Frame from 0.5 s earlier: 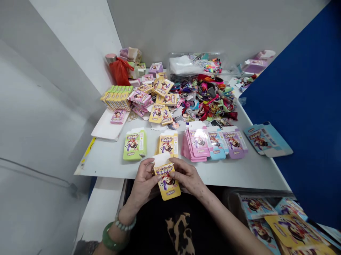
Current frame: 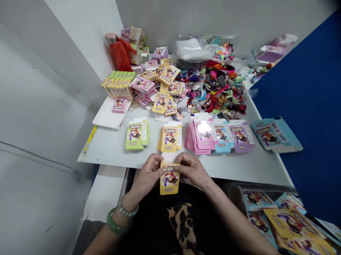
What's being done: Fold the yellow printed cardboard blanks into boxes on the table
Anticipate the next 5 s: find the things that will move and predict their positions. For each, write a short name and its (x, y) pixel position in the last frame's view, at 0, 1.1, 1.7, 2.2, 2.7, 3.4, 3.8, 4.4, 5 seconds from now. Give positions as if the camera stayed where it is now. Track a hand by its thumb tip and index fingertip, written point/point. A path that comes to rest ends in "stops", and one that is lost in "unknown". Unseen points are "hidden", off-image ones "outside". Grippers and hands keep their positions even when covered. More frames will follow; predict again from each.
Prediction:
yellow printed cardboard box: (169, 177) (172, 182) (173, 183) (168, 176) (175, 167) (149, 67) stops
yellow printed cardboard box: (171, 137) (171, 137) (171, 137) (171, 137) (171, 137) (171, 137) (168, 138) (158, 165) (154, 190)
left hand: (167, 169)/(162, 163) (171, 173)/(168, 162) (171, 174)/(171, 163) (166, 165)/(166, 159) (159, 164)/(162, 157) (159, 160)/(156, 150) (164, 150)/(163, 141) (154, 153)/(167, 149) (162, 173)/(171, 164)
right hand: (173, 169)/(176, 165) (174, 166)/(167, 169) (178, 172)/(167, 170) (169, 164)/(165, 164) (169, 147)/(172, 148) (175, 139)/(172, 134) (172, 146)/(175, 133) (169, 156)/(168, 151) (163, 174)/(162, 175)

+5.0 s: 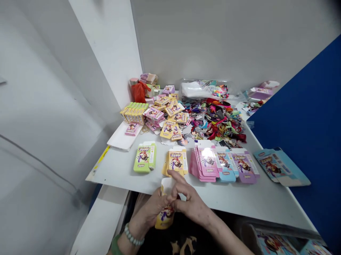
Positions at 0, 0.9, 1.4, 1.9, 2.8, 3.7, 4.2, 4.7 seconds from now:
yellow printed cardboard box: (166, 209) (173, 195) (175, 198) (178, 203) (173, 209) (171, 210) (171, 200) (174, 194)
left hand: (172, 195)/(179, 188) (171, 186)/(167, 175) (173, 190)/(168, 178) (175, 192)/(172, 189) (176, 192)/(175, 181) (175, 191)/(174, 181) (171, 182)/(168, 180) (162, 174)/(160, 170)
right hand: (170, 199)/(170, 199) (180, 188)/(179, 179) (181, 188)/(180, 178) (181, 190)/(182, 179) (180, 189)/(176, 191) (180, 195)/(174, 198) (177, 186)/(173, 185) (176, 185)/(174, 172)

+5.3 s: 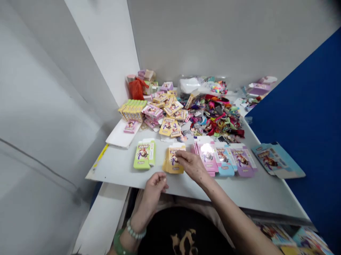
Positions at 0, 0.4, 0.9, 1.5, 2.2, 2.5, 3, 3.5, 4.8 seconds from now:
yellow printed cardboard box: (176, 158) (177, 157) (175, 156) (172, 178) (170, 189) (176, 188) (178, 199) stops
left hand: (167, 178)/(166, 176) (170, 168)/(169, 160) (171, 167)/(167, 158) (168, 177)/(179, 172) (173, 180)/(173, 175) (173, 182)/(166, 172) (177, 192)/(172, 188) (175, 188)/(170, 178) (177, 188)/(174, 181)
right hand: (178, 158)/(173, 158) (180, 168)/(180, 155) (175, 169)/(177, 157) (181, 179)/(179, 167) (174, 185)/(171, 179) (180, 180)/(181, 170) (180, 191)/(182, 189) (180, 189)/(183, 190) (183, 186)/(176, 188)

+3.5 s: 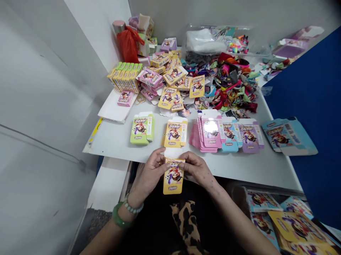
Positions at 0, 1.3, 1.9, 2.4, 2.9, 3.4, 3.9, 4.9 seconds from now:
yellow printed cardboard box: (173, 175) (173, 176) (173, 177) (167, 177) (169, 179) (160, 177) (180, 33) hidden
left hand: (171, 164)/(167, 154) (174, 165)/(171, 157) (175, 165)/(175, 157) (168, 160)/(167, 156) (169, 161)/(168, 162) (159, 157)/(156, 159) (161, 158)/(161, 157) (167, 145)/(164, 138)
right hand: (177, 165)/(180, 165) (180, 162)/(173, 163) (182, 168)/(170, 166) (173, 161)/(166, 160) (171, 162)/(166, 164) (164, 168)/(161, 157) (175, 90)/(177, 78) (172, 144)/(174, 132)

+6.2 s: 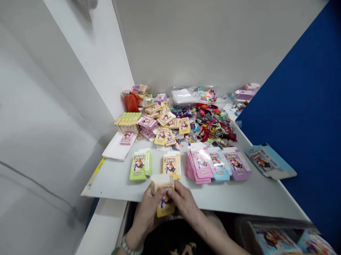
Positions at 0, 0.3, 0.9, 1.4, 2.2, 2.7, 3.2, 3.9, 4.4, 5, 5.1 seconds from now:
yellow printed cardboard box: (165, 198) (170, 193) (177, 217) (177, 217) (182, 220) (180, 221) (171, 215) (163, 110) stops
yellow printed cardboard box: (171, 165) (171, 165) (171, 165) (171, 165) (171, 165) (171, 165) (171, 165) (171, 165) (169, 166) (162, 183) (163, 185)
left hand: (166, 188)/(165, 183) (165, 188)/(158, 175) (175, 201)/(172, 202) (176, 201)/(173, 195) (180, 205)/(176, 192) (179, 203)/(178, 198) (168, 190)/(167, 193) (160, 188)/(159, 183) (165, 173)/(164, 168) (162, 173)/(173, 175) (163, 176)/(177, 179)
right hand: (167, 187)/(166, 189) (174, 186)/(175, 174) (178, 202)/(187, 202) (179, 199)/(183, 204) (180, 198)/(177, 202) (180, 206)/(173, 210) (173, 198)/(171, 199) (169, 166)/(166, 163) (174, 173)/(174, 162) (177, 177)/(175, 175) (177, 181)/(173, 179)

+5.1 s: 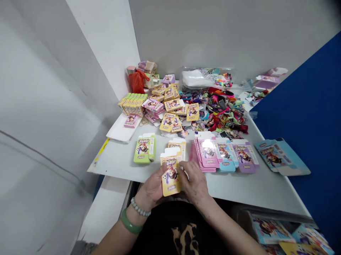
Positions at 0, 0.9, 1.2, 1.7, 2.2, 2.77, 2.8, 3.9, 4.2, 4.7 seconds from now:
yellow printed cardboard box: (171, 174) (173, 179) (172, 175) (174, 184) (173, 197) (172, 195) (173, 195) (178, 196) (178, 197) (181, 138)
left hand: (168, 163)/(181, 167) (172, 171)/(171, 163) (171, 171)/(165, 163) (170, 177)/(166, 161) (172, 186)/(166, 180) (173, 186)/(170, 176) (174, 186)/(171, 178) (176, 184)/(175, 178) (173, 178)/(170, 177) (167, 167)/(167, 166)
right hand: (180, 169)/(176, 166) (176, 173)/(176, 175) (176, 171)/(175, 170) (178, 177)/(178, 167) (175, 183)/(178, 182) (178, 183)/(178, 184) (178, 184)/(179, 187) (180, 184)/(174, 188) (176, 179)/(172, 179) (190, 128)/(188, 126)

